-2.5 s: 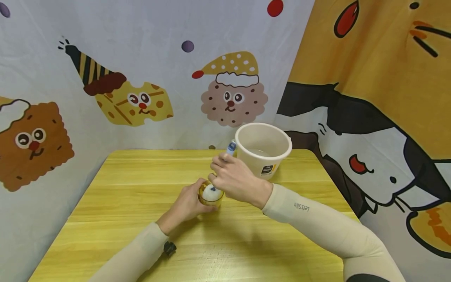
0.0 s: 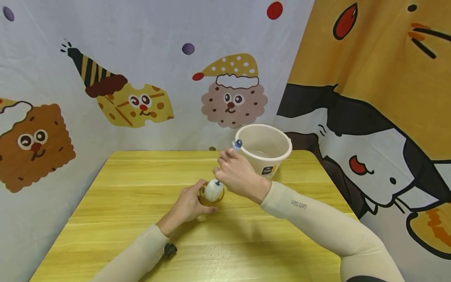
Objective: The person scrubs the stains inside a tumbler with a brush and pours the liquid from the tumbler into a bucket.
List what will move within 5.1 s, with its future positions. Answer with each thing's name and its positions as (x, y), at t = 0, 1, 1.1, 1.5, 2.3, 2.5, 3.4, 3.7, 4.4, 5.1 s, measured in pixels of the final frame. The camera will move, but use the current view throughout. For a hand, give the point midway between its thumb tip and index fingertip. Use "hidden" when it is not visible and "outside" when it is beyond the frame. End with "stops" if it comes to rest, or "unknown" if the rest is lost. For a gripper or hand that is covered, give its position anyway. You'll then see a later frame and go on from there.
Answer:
white sponge cup brush with blue handle: (224, 172) (225, 173) (225, 173) (222, 175) (220, 178) (221, 177) (224, 175) (223, 175) (220, 177) (217, 178)
right hand: (226, 174) (228, 179) (228, 179) (222, 181) (216, 184) (218, 184) (224, 176) (225, 179) (218, 181) (213, 180)

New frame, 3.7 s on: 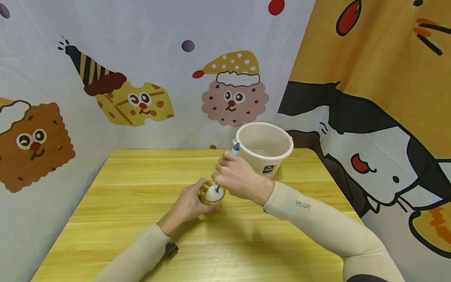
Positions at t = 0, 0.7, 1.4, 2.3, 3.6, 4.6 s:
right hand: (225, 178) (219, 180) (214, 180) (219, 179) (219, 184) (219, 183)

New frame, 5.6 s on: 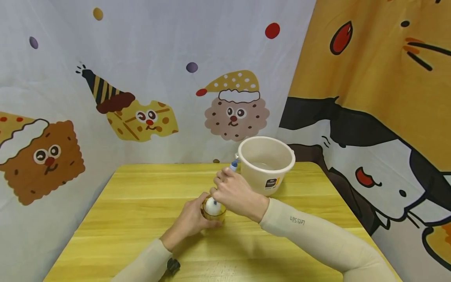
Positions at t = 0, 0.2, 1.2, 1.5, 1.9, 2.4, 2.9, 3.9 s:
right hand: (222, 192) (222, 191) (230, 190) (230, 190) (232, 192) (230, 194) (227, 197) (226, 196)

